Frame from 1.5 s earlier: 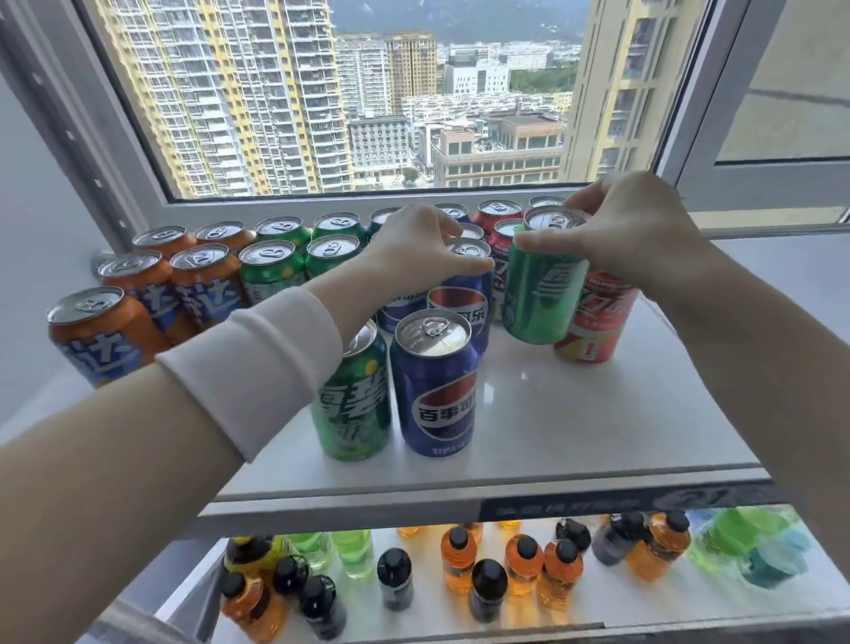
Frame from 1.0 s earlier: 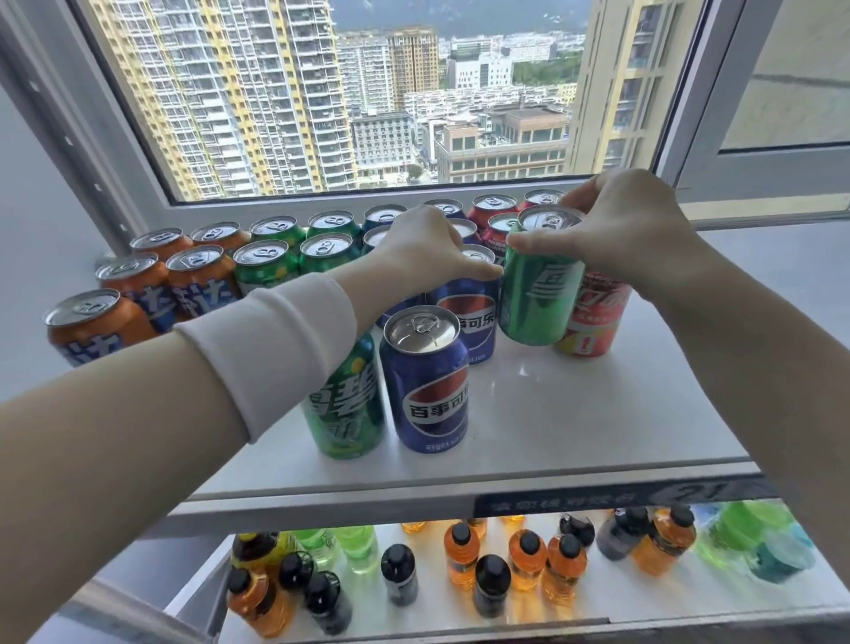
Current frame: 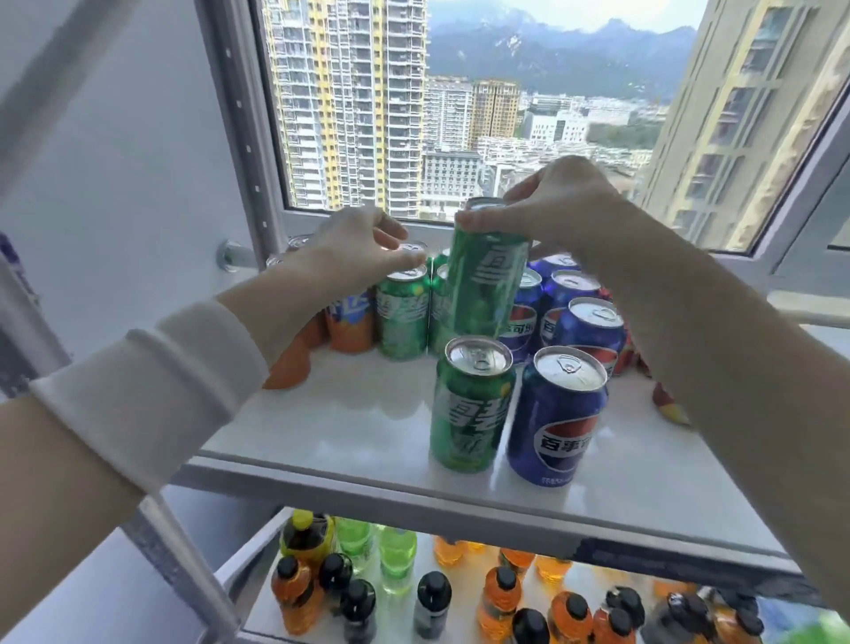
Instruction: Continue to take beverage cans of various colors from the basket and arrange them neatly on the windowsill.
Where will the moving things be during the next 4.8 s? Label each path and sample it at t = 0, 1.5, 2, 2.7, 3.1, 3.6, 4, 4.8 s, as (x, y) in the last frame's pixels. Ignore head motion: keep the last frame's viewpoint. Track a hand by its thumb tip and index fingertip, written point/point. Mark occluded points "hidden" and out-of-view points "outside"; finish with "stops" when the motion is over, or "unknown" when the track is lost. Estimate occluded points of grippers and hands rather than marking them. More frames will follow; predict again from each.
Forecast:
green Sprite can: (483, 275) (398, 361) stops
green Sprite can: (471, 405) (472, 408) (459, 353) (456, 349) (455, 349) (464, 350) stops
blue Pepsi can: (558, 417) (553, 417) (532, 359) (519, 349) (519, 349) (516, 351) (516, 351) hidden
left hand: (430, 252)/(409, 236) (508, 423)/(510, 330) (500, 361)/(486, 292) (486, 353)/(492, 288) (478, 348)/(484, 292) (488, 341)/(484, 294) (437, 525)/(434, 455) outside
right hand: (453, 218)/(499, 228) (533, 411)/(532, 342) (497, 339)/(539, 318) (487, 319)/(534, 306) (508, 331)/(527, 288) (506, 338)/(548, 293) (527, 586)/(578, 492) outside

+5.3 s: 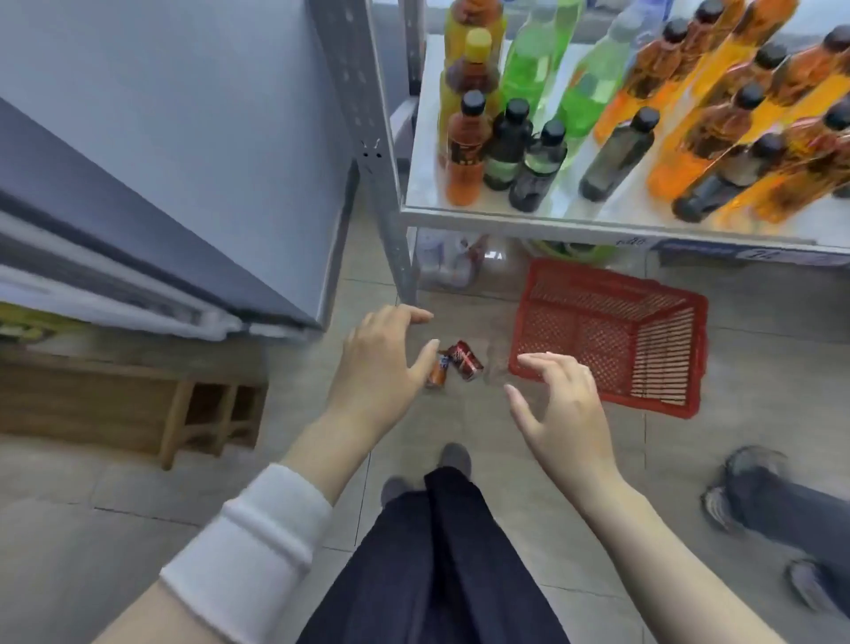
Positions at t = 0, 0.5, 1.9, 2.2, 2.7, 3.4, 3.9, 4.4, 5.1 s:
orange Fanta can: (437, 370) (437, 370) (427, 481) (423, 575) outside outside hidden hidden hidden
red Coca-Cola can: (465, 359) (465, 359) (493, 524) outside outside outside hidden hidden hidden
left hand: (435, 339)/(430, 315) (428, 392)/(416, 382) (437, 494)/(435, 471) (444, 611)/(435, 548) outside outside unknown
right hand: (508, 389)/(518, 364) (458, 389)/(469, 372) (490, 530)/(488, 505) outside/(504, 603) outside outside unknown

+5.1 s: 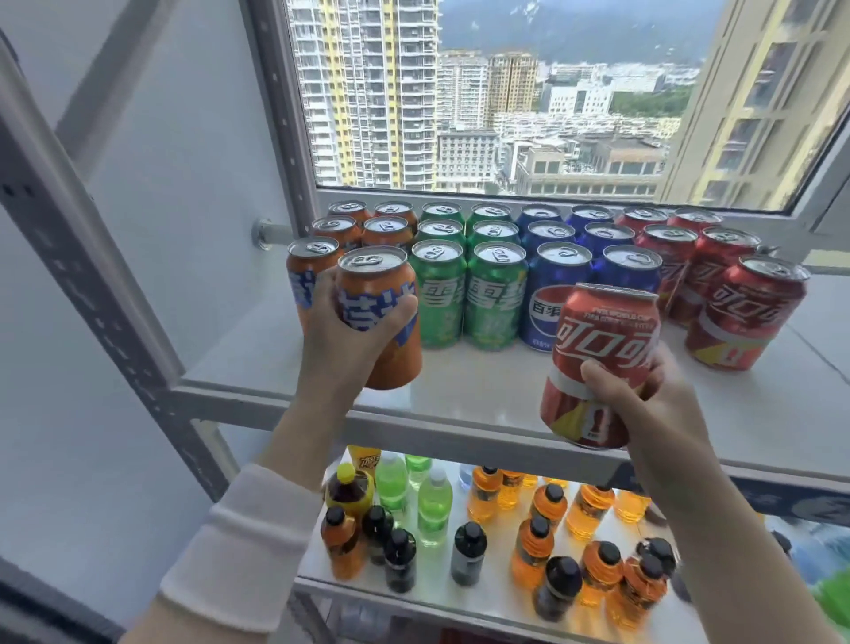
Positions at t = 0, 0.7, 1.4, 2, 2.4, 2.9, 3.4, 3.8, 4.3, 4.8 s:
blue Pepsi can: (627, 270) (627, 270) (627, 270) (627, 270) (627, 270) (627, 270) (627, 270) (627, 270) (627, 270) (621, 301)
orange Fanta can: (379, 317) (370, 282) (379, 287) (386, 286) (386, 269) stops
red Coca-Cola can: (599, 365) (642, 308) (690, 287) (694, 300) (697, 309) (719, 313) (717, 315) (720, 317) (702, 323) (702, 323)
red Coca-Cola can: (745, 313) (745, 313) (745, 313) (745, 313) (745, 313) (745, 313) (774, 314) (789, 324) (779, 318) (779, 318)
left hand: (422, 300)/(373, 263) (403, 294)/(382, 221) (401, 299)/(379, 239) (424, 277)/(389, 225) (679, 257)/(666, 197) (732, 326)/(737, 240) (742, 318)/(728, 251) (746, 320)/(739, 256) (662, 303)/(654, 229) (590, 298)/(577, 230)
right hand: (576, 380)/(592, 335) (643, 345)/(649, 272) (669, 304)/(683, 216) (684, 320)/(686, 240) (683, 327)/(674, 250) (781, 303)/(774, 239) (773, 298)/(766, 254) (785, 307)/(774, 263) (729, 269)/(734, 205) (601, 287)/(630, 254)

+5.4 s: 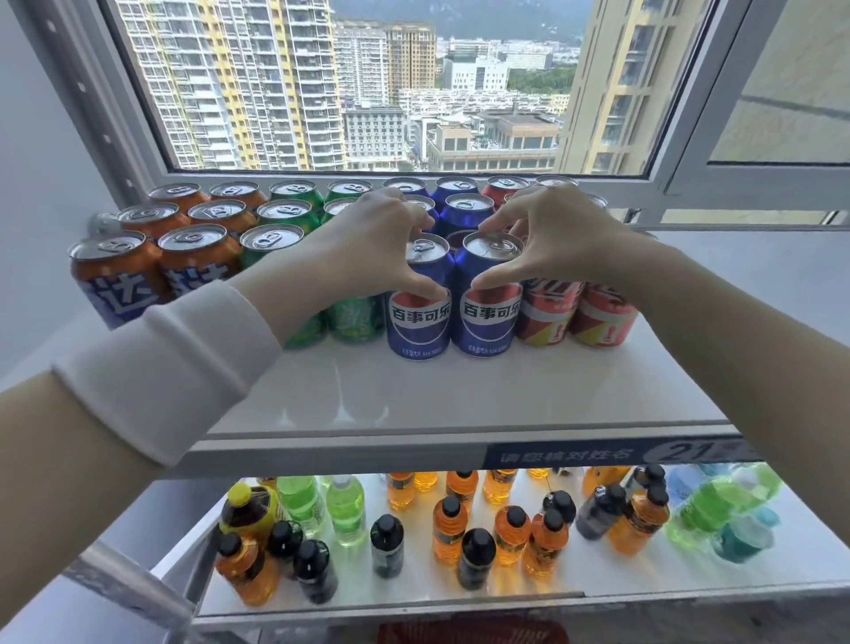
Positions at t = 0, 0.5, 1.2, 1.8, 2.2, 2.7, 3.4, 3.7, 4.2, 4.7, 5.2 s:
green Sprite can: (276, 252) (276, 252) (276, 299) (279, 302) (290, 310) stops
green Sprite can: (353, 316) (353, 316) (351, 295) (352, 303) (355, 309) (354, 304) (365, 312) stops
blue Pepsi can: (420, 299) (419, 310) (419, 310) (419, 310) (424, 303) (426, 300) (437, 330) stops
blue Pepsi can: (487, 295) (484, 314) stops
orange Fanta can: (201, 262) (201, 262) (201, 262) (201, 262) (201, 262) (201, 262) (204, 288) (191, 297) (187, 305) (192, 301) (192, 301)
orange Fanta can: (121, 280) (121, 280) (121, 280) (121, 280) (121, 280) (121, 280) (123, 296) (115, 301) (114, 312) (120, 317) (120, 317)
left hand: (450, 294)/(434, 217) (320, 267)/(312, 194) (287, 286)/(290, 217) (276, 295)/(293, 227) (383, 307)/(376, 221) (358, 289)/(364, 205) (142, 270)/(134, 224) (129, 267)/(127, 222) (126, 278)/(120, 227) (164, 209)/(154, 188) (158, 220)/(155, 190)
right hand: (471, 285)/(477, 231) (341, 238)/(365, 183) (302, 274)/(361, 233) (296, 281)/(341, 234) (398, 314)/(382, 235) (372, 302)/(380, 213) (152, 264)/(193, 225) (142, 267)/(176, 230) (131, 284)/(166, 232) (181, 221)/(211, 183) (177, 227)/(196, 181)

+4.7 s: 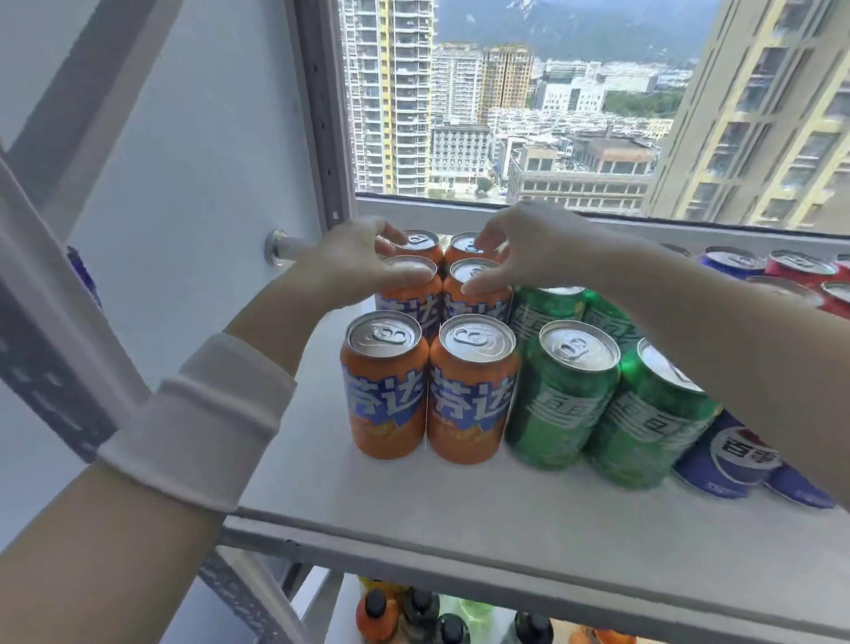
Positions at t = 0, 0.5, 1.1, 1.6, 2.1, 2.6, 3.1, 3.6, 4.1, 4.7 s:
orange Fanta can: (409, 289) (407, 291) (401, 295) (402, 309) stops
orange Fanta can: (470, 248) (470, 248) (470, 248) (472, 255) (470, 260) (475, 267) stops
green Sprite can: (545, 308) (545, 308) (545, 308) (545, 308) (545, 308) (545, 308) (553, 295) (562, 302) (556, 316) (556, 316)
green Sprite can: (611, 319) (611, 319) (611, 319) (611, 319) (611, 319) (611, 319) (625, 303) (646, 313) stops
left hand: (437, 272)/(412, 241) (432, 284)/(411, 243) (428, 287)/(414, 246) (440, 251)/(432, 225) (440, 260)/(434, 235) (471, 233)/(461, 209) (579, 306)/(583, 269) (598, 319)/(605, 285) (597, 268)/(593, 251) (572, 277)/(568, 251)
right hand: (456, 288)/(471, 241) (448, 293)/(455, 237) (441, 305)/(445, 252) (457, 260)/(474, 236) (460, 266)/(468, 237) (500, 245)/(503, 214) (606, 305)/(597, 261) (634, 332)/(611, 287) (629, 273)/(616, 242) (587, 277)/(584, 239)

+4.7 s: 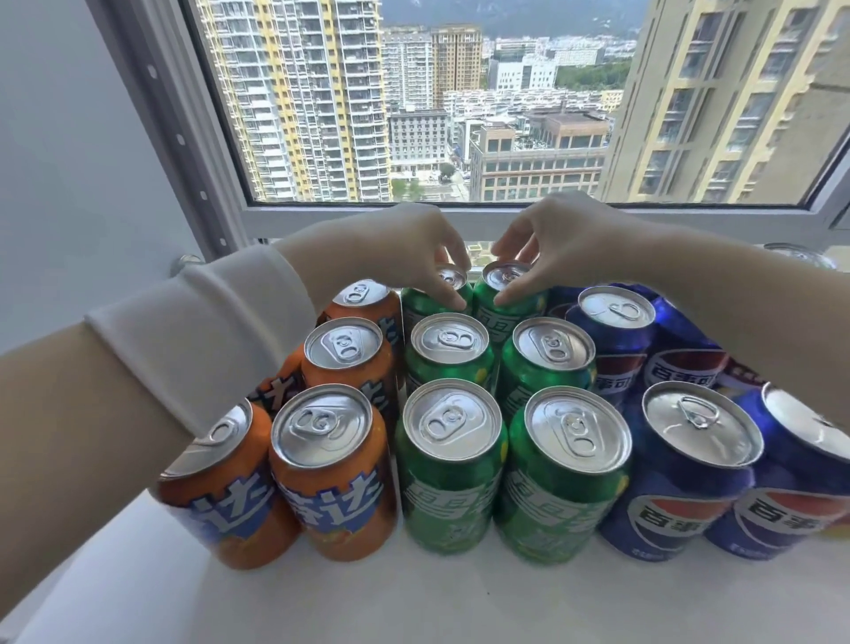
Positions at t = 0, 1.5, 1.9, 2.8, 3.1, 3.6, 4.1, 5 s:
green Sprite can: (436, 295) hidden hidden (471, 310) (471, 310) (471, 310) hidden hidden
blue Pepsi can: (610, 339) (606, 335) (620, 346) (625, 355) stops
blue Pepsi can: (688, 351) (685, 334) (724, 345) (738, 351) stops
blue Pepsi can: (652, 272) (652, 272) (652, 272) (649, 283) (666, 292) (673, 295) hidden hidden
red Coca-Cola can: (765, 338) (765, 338) (765, 338) (765, 338) (765, 338) (765, 338) (749, 326) (780, 330)
left hand: (471, 306)/(471, 271) (655, 330)/(592, 319) (695, 357)/(614, 335) (608, 299)/(581, 255) (621, 312)/(592, 267) (628, 310)/(594, 277) (846, 306)/(791, 258) outside/(825, 306)
right hand: (488, 304)/(489, 255) (696, 340)/(684, 286) (739, 369)/(717, 312) (635, 289)/(634, 245) (656, 307)/(641, 257) (664, 311)/(646, 261) outside/(834, 278) outside

